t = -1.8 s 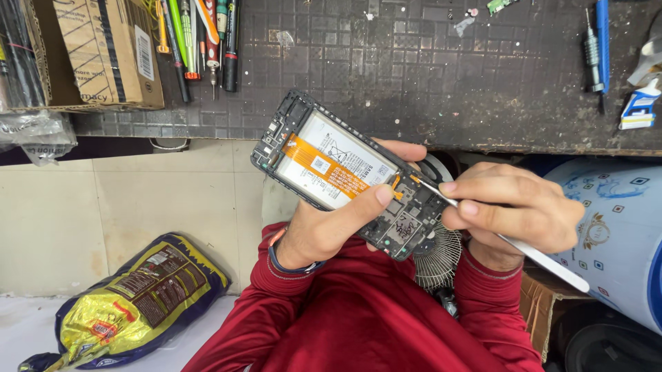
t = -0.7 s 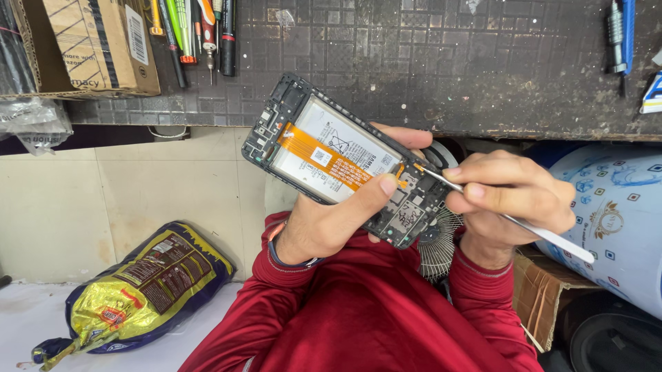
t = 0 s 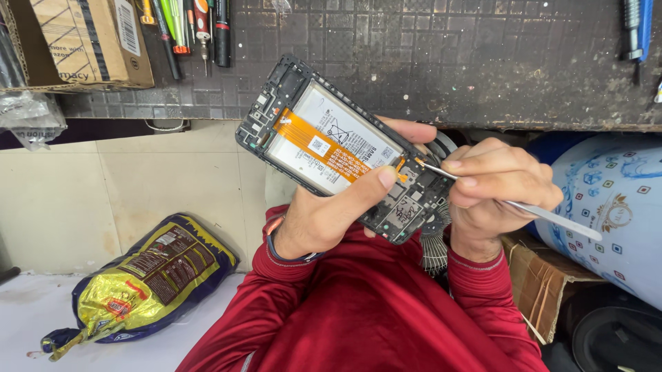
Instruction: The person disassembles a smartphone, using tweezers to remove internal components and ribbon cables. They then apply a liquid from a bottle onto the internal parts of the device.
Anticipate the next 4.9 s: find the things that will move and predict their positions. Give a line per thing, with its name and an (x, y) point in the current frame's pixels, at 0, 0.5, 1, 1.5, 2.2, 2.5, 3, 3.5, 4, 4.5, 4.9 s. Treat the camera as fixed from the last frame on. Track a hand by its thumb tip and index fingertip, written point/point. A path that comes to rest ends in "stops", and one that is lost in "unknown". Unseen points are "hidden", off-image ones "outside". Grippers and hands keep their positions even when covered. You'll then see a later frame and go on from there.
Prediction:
opened black smartphone: (341, 149) (343, 152) (345, 155) (348, 153) (360, 136) (334, 105) (306, 71) (329, 68) (338, 75) (334, 121) (325, 125)
metal tweezers: (512, 203) (506, 201) (508, 193) (509, 192) (519, 188) (522, 86) (491, 41) (495, 66) (534, 165) (509, 224) (508, 237)
tiny orange flex connector: (419, 161) (422, 164) (426, 162) (429, 160) (434, 164) hidden hidden hidden hidden (396, 182) (394, 186)
left hand: (389, 171)/(411, 136) (388, 175)/(410, 138) (396, 179)/(411, 136) (399, 180)/(410, 124) (389, 194)/(374, 131) (370, 130)/(367, 108) (320, 73)/(326, 56) (312, 85)/(333, 60) (313, 55)/(328, 37) (333, 125)/(320, 84) (334, 133)/(315, 100)
right hand: (450, 196)/(465, 180) (457, 196)/(473, 181) (468, 193)/(486, 176) (471, 198)/(498, 176) (482, 183)/(511, 165) (479, 82)/(488, 73) (456, 57)/(452, 41) (457, 67)/(464, 58) (471, 153)/(498, 136) (444, 204)/(479, 188) (435, 215)/(471, 196)

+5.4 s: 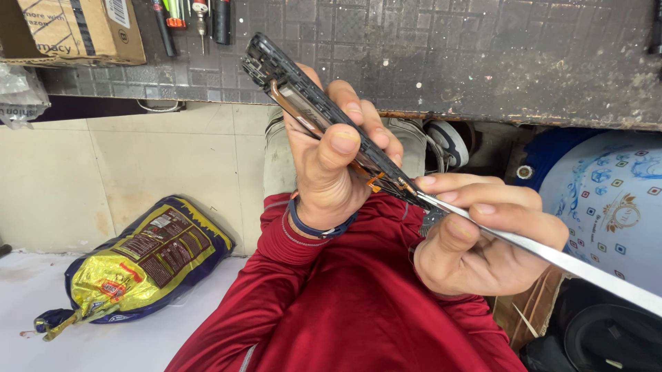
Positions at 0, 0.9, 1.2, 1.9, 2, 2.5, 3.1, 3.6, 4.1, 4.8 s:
opened black smartphone: (333, 122) (341, 126) (346, 129) (342, 128) (340, 129) (345, 127) (343, 124) (336, 120) stops
metal tweezers: (538, 249) (521, 240) (509, 237) (532, 241) (544, 240) (531, 237) (502, 225) (479, 221) (485, 219) (494, 224)
tiny orange flex connector: (408, 187) (410, 183) (412, 183) (411, 181) (410, 183) (411, 178) (410, 173) (401, 166) (402, 163) (408, 169)
left hand: (345, 135)/(321, 107) (343, 133)/(320, 97) (348, 135)/(326, 99) (346, 134)/(320, 93) (345, 136)/(319, 94) (349, 127)/(351, 120) (346, 125)/(352, 120) (337, 119)/(343, 110) (339, 119)/(342, 105) (345, 122)/(350, 114)
right hand: (457, 223)/(494, 205) (460, 220)/(486, 203) (458, 222)/(484, 207) (462, 215)/(491, 199) (465, 215)/(492, 198) (459, 211)/(484, 196) (450, 208)/(476, 192) (434, 208)/(463, 190) (429, 195)/(453, 184) (464, 219)/(504, 202)

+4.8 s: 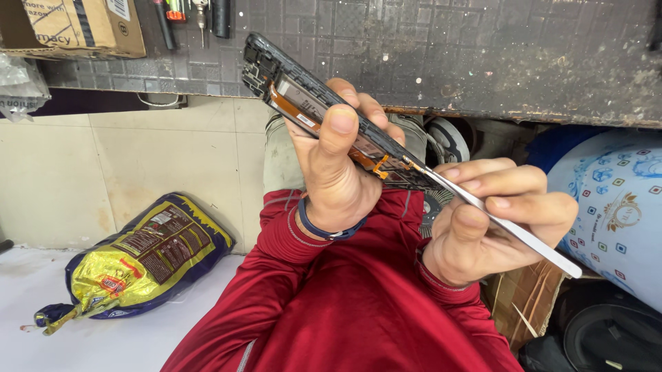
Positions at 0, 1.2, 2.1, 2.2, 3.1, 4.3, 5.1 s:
opened black smartphone: (337, 114) (337, 115) (335, 113) (337, 113) (343, 112) (343, 34) (353, 21)
metal tweezers: (499, 220) (486, 209) (483, 201) (484, 201) (483, 199) (466, 183) (402, 124)
tiny orange flex connector: (410, 163) (408, 161) (408, 157) (408, 157) (415, 157) (369, 94) (371, 80)
left hand: (345, 113)/(351, 107) (346, 116)/(350, 110) (348, 113)/(348, 105) (347, 115)/(348, 106) (354, 111)/(353, 100) outside outside
right hand: (468, 215)/(509, 197) (453, 196)/(492, 193) (447, 192)/(489, 186) (447, 192)/(489, 186) (443, 189)/(486, 182) (431, 132)/(444, 128) (379, 99)/(378, 78)

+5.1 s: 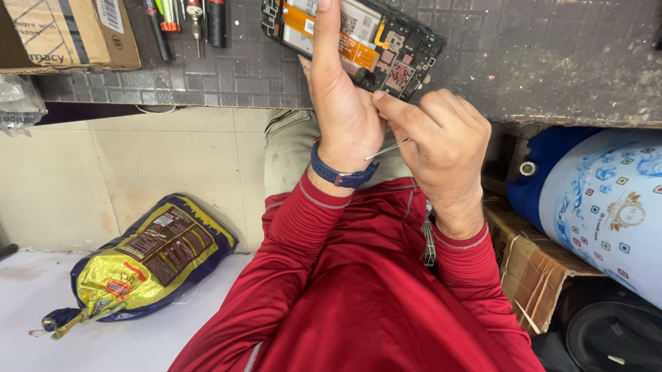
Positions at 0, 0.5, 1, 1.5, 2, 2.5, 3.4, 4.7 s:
opened black smartphone: (354, 37) (359, 45) (344, 57) (344, 52) (342, 70) (333, 56) (332, 75) (330, 74)
metal tweezers: (405, 142) (396, 160) (586, 16) outside outside outside outside outside
tiny orange flex connector: (373, 96) (377, 116) (534, 9) hidden hidden hidden hidden hidden
left hand: (319, 10)/(333, 0) (330, 18)/(349, 5) (329, 32)/(335, 25) (330, 36)/(332, 18) (336, 61)/(340, 40) (322, 66)/outside (317, 79)/(351, 22) (319, 81)/(356, 27)
right hand: (382, 115)/(381, 96) (382, 117)/(392, 115) (554, 6)/(554, 10) outside outside outside outside outside

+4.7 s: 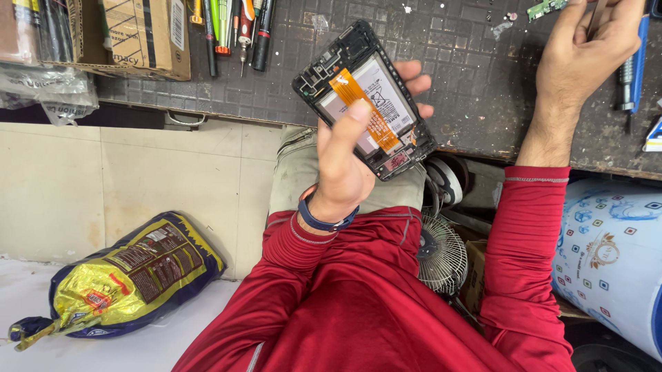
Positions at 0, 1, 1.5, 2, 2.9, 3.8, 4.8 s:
opened black smartphone: (364, 100) (374, 105) (370, 96) (371, 98) (441, 120) (437, 112) (404, 100)
metal tweezers: (597, 16) (595, 27) (616, 42) (473, 89) (645, 87) (517, 166) (503, 77)
left hand: (357, 103)/(387, 68) (321, 72)/(387, 64) (308, 72)/(379, 42) (276, 104)/(365, 48) (378, 117)/(448, 106) (377, 127)/(440, 96) (387, 117)/(419, 58)
right hand: outside outside/(587, 15) (576, 22)/(584, 19) (400, 149)/(413, 118) (516, 84)/(558, 52) (440, 132)/(466, 129) (499, 88)/(507, 73)

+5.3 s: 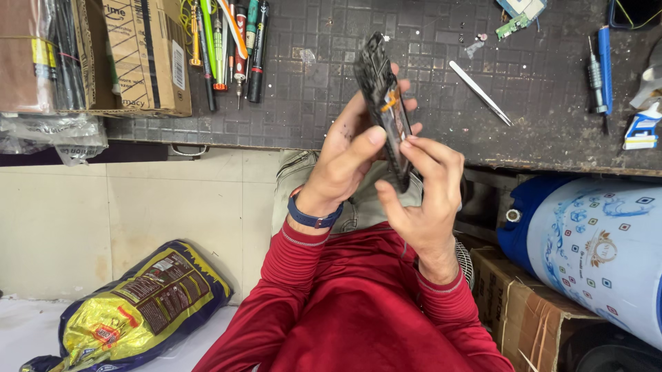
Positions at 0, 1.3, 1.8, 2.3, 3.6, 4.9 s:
opened black smartphone: (386, 112) (392, 89) (420, 122) (416, 124) (390, 162) (386, 160)
left hand: (380, 129)/(392, 74) (387, 73)/(392, 75) (387, 108)/(418, 96) (392, 122)/(412, 102) (384, 204)/(393, 156) (349, 142)/(380, 108)
right hand: (373, 174)/(405, 141) (477, 117)/(497, 103) (426, 130)/(458, 99) (431, 161)/(445, 160) (418, 152)/(420, 137) (440, 201)/(436, 172)

